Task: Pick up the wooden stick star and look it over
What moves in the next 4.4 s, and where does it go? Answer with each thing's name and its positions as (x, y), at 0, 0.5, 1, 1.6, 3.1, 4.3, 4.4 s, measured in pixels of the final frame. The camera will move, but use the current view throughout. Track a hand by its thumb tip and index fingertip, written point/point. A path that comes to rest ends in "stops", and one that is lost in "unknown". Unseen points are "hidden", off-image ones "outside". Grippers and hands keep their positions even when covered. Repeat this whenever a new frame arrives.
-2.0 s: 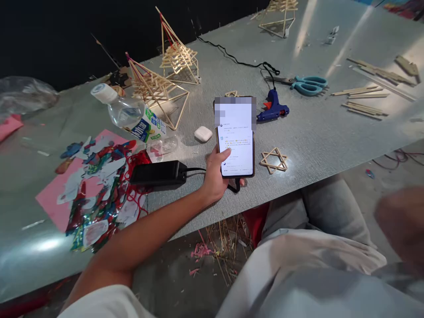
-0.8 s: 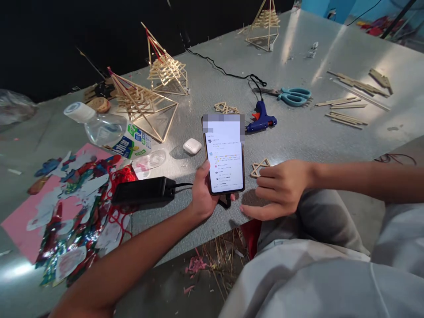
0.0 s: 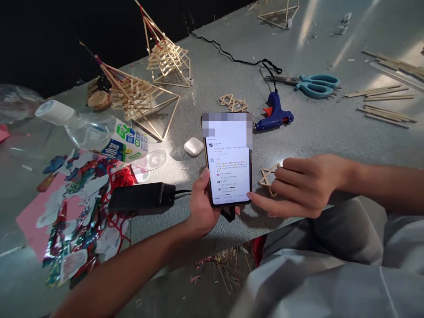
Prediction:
left hand: (208, 167)/(235, 171) (208, 168)/(234, 171) (209, 168)/(234, 170) (209, 167)/(233, 167) (224, 187)/(228, 168) stops
right hand: (265, 207)/(252, 195) (263, 207)/(248, 191) (264, 212)/(246, 190) (260, 204)/(245, 178) (260, 199)/(245, 174) (261, 199)/(244, 172) (263, 203)/(244, 176)

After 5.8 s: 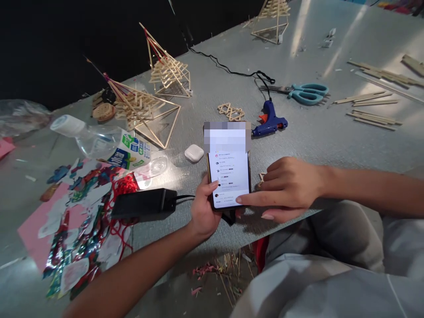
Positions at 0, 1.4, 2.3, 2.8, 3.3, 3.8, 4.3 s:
right hand: (263, 216)/(237, 202) (260, 216)/(230, 195) (259, 207)/(231, 179) (262, 216)/(237, 201) (257, 192)/(238, 171) (266, 217)/(242, 201) (270, 226)/(261, 203)

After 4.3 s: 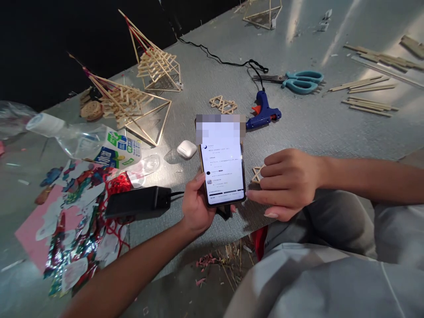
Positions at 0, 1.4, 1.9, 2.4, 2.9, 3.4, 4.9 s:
right hand: (261, 219)/(253, 197) (255, 218)/(233, 196) (256, 217)/(234, 192) (257, 218)/(236, 186) (252, 198)/(228, 174) (258, 215)/(236, 191) (261, 222)/(237, 201)

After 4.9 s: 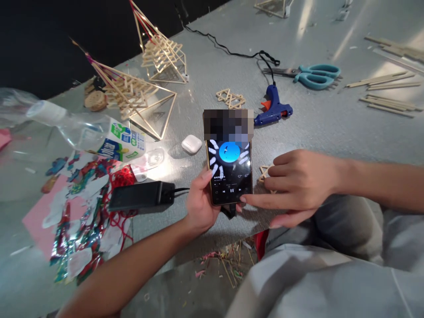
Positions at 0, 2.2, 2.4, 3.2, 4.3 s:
smartphone: (229, 158) (220, 155) (219, 155) (221, 156) (223, 156)
left hand: (213, 170)/(228, 169) (233, 181)/(221, 165) (236, 181)/(221, 166) (240, 186)/(221, 168) (222, 184)/(226, 155)

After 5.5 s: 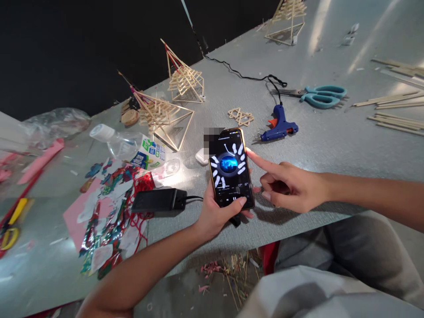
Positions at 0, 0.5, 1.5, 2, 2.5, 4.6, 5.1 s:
left hand: (249, 197)/(234, 174) (246, 197)/(235, 173) (239, 197)/(231, 163) (226, 185)/(233, 161) (225, 185)/(234, 162) (223, 187)/(238, 162) (222, 184)/(239, 160)
right hand: (265, 196)/(244, 149) (264, 195)/(244, 149) (258, 179)/(243, 149) stops

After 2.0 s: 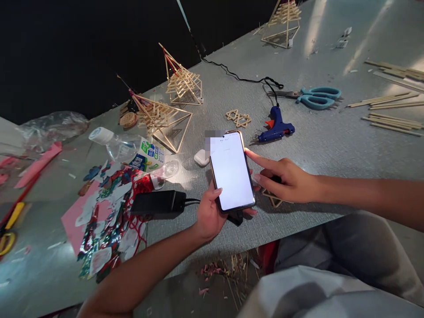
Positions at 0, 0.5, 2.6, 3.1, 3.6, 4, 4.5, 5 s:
left hand: (224, 186)/(231, 162) (223, 185)/(232, 163) (221, 187)/(236, 163) (221, 184)/(237, 161) (227, 181)/(235, 168) (215, 180)/(232, 164) (220, 183)/(231, 166) (214, 179)/(233, 166)

